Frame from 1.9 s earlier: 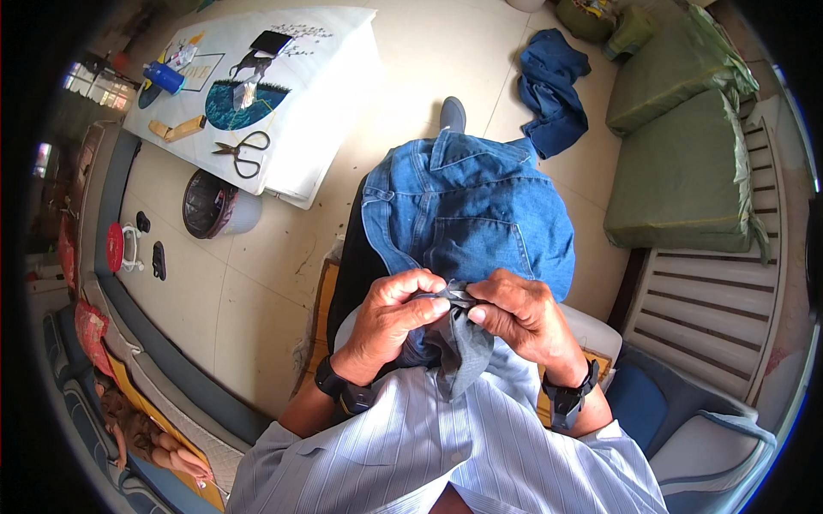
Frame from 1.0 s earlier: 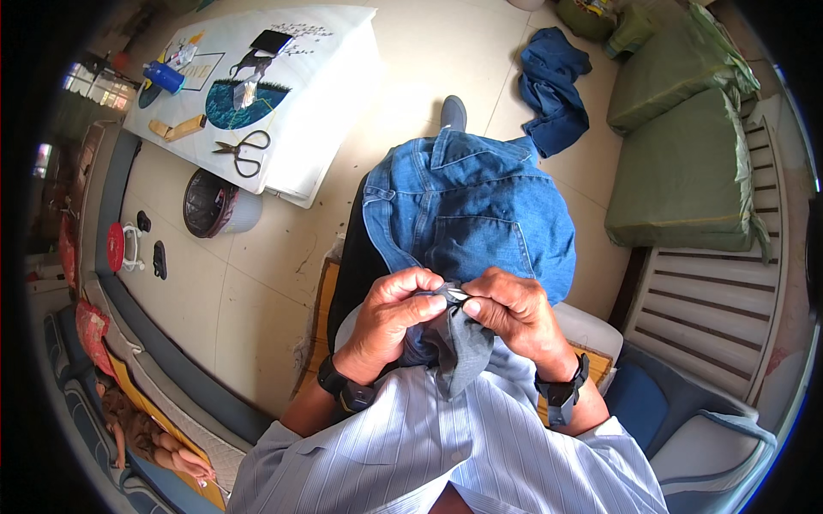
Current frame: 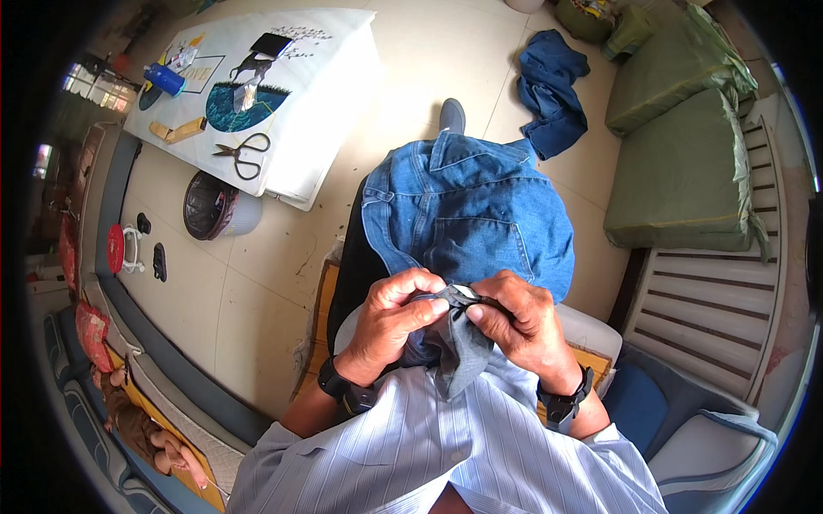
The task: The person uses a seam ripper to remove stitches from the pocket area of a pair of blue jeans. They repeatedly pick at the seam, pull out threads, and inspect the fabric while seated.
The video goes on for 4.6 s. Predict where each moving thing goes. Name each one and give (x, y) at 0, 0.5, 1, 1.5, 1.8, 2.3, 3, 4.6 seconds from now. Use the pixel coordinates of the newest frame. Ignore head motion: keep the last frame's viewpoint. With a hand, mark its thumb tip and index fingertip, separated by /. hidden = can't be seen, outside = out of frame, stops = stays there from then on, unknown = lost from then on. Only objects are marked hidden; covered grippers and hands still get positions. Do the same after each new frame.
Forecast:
right hand: (470, 314)/(477, 296) (469, 311)/(474, 295) (471, 313)/(479, 295) (471, 312)/(477, 296) (474, 307)/(475, 300) (482, 300)/(483, 293) (477, 315)/(486, 297) (486, 299)/(486, 294)

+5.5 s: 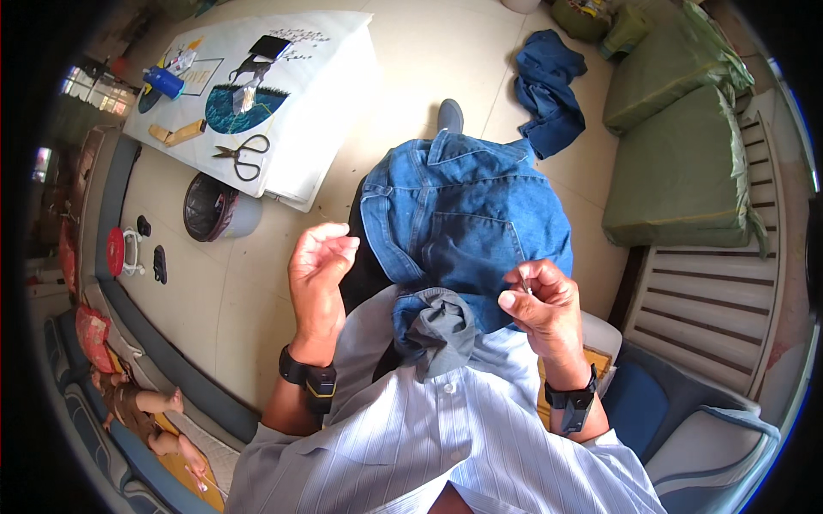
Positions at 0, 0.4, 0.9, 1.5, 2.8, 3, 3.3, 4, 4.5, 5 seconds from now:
blue jeans with gray pocket lining: (464, 231) (461, 231) (452, 224) (463, 218) (473, 220) stops
small metal thread snips: (526, 285) (479, 303) (480, 234) (523, 280) (522, 265) (522, 262) (515, 271) (511, 267) (509, 256) (511, 252)
left hand: (353, 248)/(348, 235) (432, 338)/(419, 307) (413, 311)/(413, 303) (384, 238)/(389, 234) (380, 270)/(388, 263) (418, 306)/(398, 238) (430, 288)/(432, 269) (432, 263)/(436, 263) (416, 252)/(404, 244) (445, 288)/(440, 278)
right hand: (500, 299)/(512, 281) (458, 321)/(462, 304) (460, 253)/(466, 245) (489, 299)/(499, 288) (491, 296)/(502, 275) (491, 295)/(500, 272) (485, 307)/(493, 281) (490, 301)/(492, 277) (487, 289)/(489, 262) (498, 282)/(491, 260)

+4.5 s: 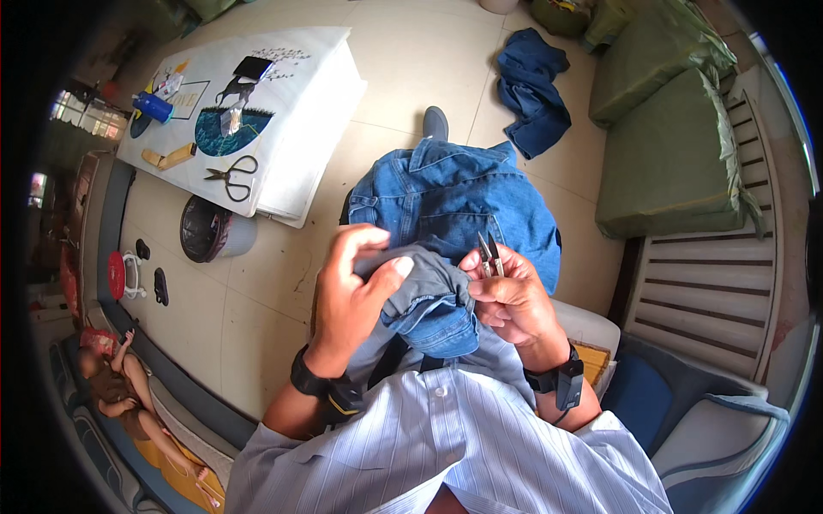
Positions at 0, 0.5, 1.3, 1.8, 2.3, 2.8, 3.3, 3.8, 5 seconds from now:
small metal thread snips: (491, 258) (492, 255) (507, 264) (493, 267) (490, 254) (515, 277) (534, 265) (532, 269) (572, 256)
left hand: (398, 261)/(386, 254) (429, 294)/(424, 285) (425, 302)/(416, 296) (417, 291)/(409, 287) (403, 284)/(398, 278) (404, 291)/(404, 275) (428, 343)/(432, 297) (411, 264)/(411, 267) (450, 256)/(447, 257)
right hand: (472, 293)/(472, 266) (482, 285)/(474, 264) (482, 291)/(489, 273) (471, 293)/(475, 278) (471, 275)/(472, 262) (487, 315)/(488, 278) (511, 295)/(514, 261) (510, 298)/(512, 265) (528, 286)/(538, 246)

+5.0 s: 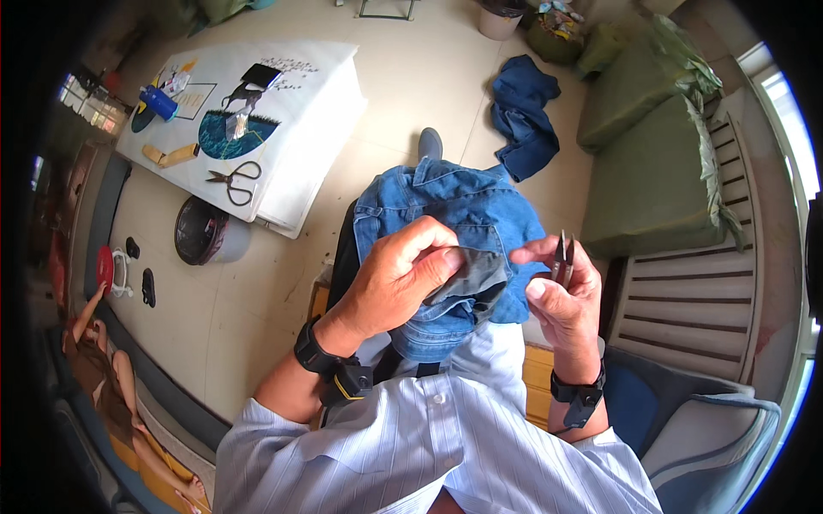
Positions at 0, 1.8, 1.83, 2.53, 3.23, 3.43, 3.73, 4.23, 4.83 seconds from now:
blue jeans with gray pocket lining: (455, 231) (433, 231) (433, 231) (437, 230) (453, 237) (453, 239) (453, 239) (456, 237) (460, 242)
small metal thread snips: (563, 261) (521, 203) (523, 203) (542, 237) (498, 290) (514, 285) (531, 286) (548, 306) (539, 307)
left hand: (457, 259)/(452, 260) (414, 260)/(408, 251) (415, 261)/(410, 251) (394, 258)/(408, 258) (451, 298)/(445, 292) (447, 292)/(445, 293) (456, 301)/(451, 296) (463, 315)/(455, 309) (431, 329)/(424, 323)
right hand: (525, 288)/(534, 253) (508, 212)/(507, 215) (511, 212)/(510, 215) (530, 241)/(536, 249) (474, 302)/(484, 285) (482, 309)/(492, 295) (494, 308)/(509, 293) (512, 322)/(517, 309) (508, 336)/(515, 314)

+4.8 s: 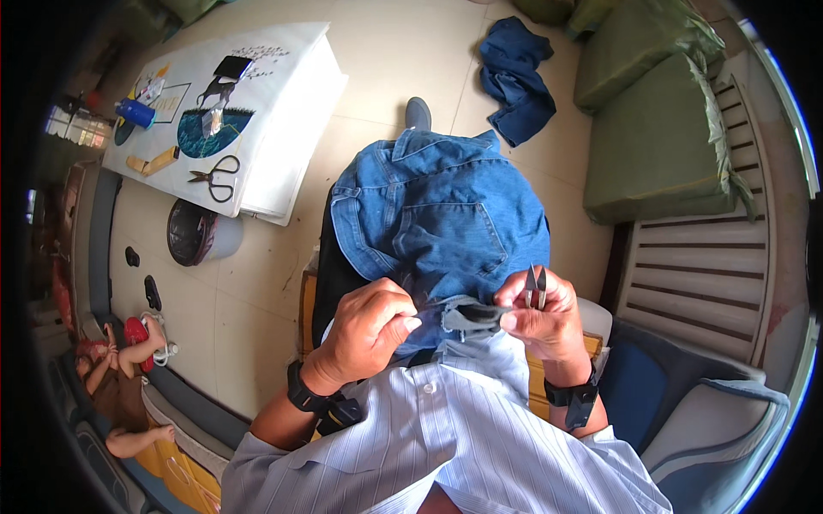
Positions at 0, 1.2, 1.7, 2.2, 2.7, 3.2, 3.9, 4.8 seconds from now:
small metal thread snips: (535, 289) (547, 301) (539, 294) (538, 295) (525, 315) (525, 333) (558, 294) (528, 288)
left hand: (416, 320)/(407, 314) (435, 330)/(434, 291) (431, 319)/(443, 308) (398, 303)/(394, 307) (450, 319)/(456, 290) (426, 299)/(439, 285) (444, 312)/(455, 298) (429, 272)/(430, 267)
right hand: (501, 323)/(508, 298) (515, 331)/(524, 308) (507, 318)/(518, 303) (508, 318)/(517, 301) (491, 340)/(500, 325) (492, 364)/(502, 347) (519, 318)/(532, 302) (498, 315)/(507, 295)

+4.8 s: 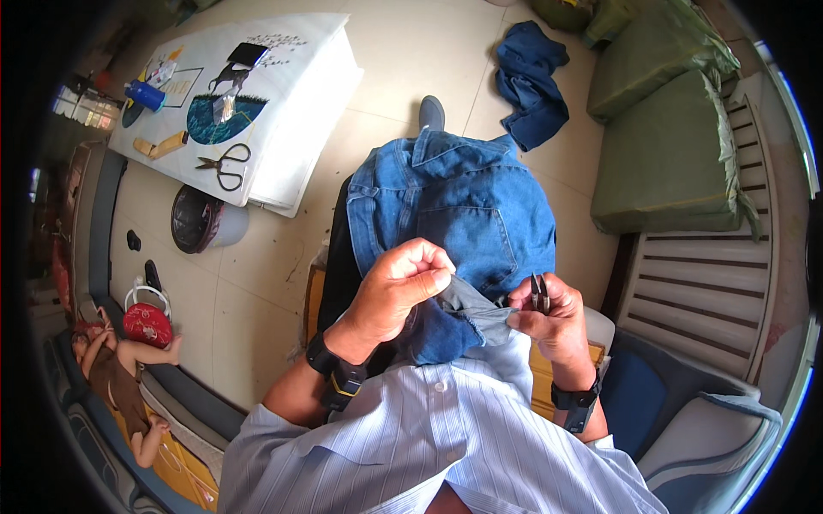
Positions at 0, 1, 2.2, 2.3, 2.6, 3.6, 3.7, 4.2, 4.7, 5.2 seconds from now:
blue jeans with gray pocket lining: (453, 231) (450, 226) (428, 226) (429, 224) (422, 225) (448, 254) (457, 244) (491, 145) (480, 100) (556, 242)
small metal thread snips: (540, 296) (538, 276) (495, 245) (495, 240) (491, 254) (611, 251) (636, 216) (580, 55) (590, 32) (721, 136)
left hand: (444, 275)/(445, 269) (373, 263)/(377, 254) (380, 303)/(385, 293) (379, 304)/(383, 293) (392, 333)/(386, 293) (301, 275)/(306, 271) (301, 291)/(306, 286) (324, 323)/(331, 318) (334, 325)/(337, 327) (335, 312)/(339, 314)
right hand: (509, 321)/(518, 301) (514, 291)/(514, 280) (478, 249)/(479, 242) (475, 248)/(475, 241) (468, 269)/(469, 261) (590, 275)/(584, 262) (613, 239)/(605, 221) (574, 68)/(571, 70) (580, 41)/(570, 34) (704, 152)/(689, 147)

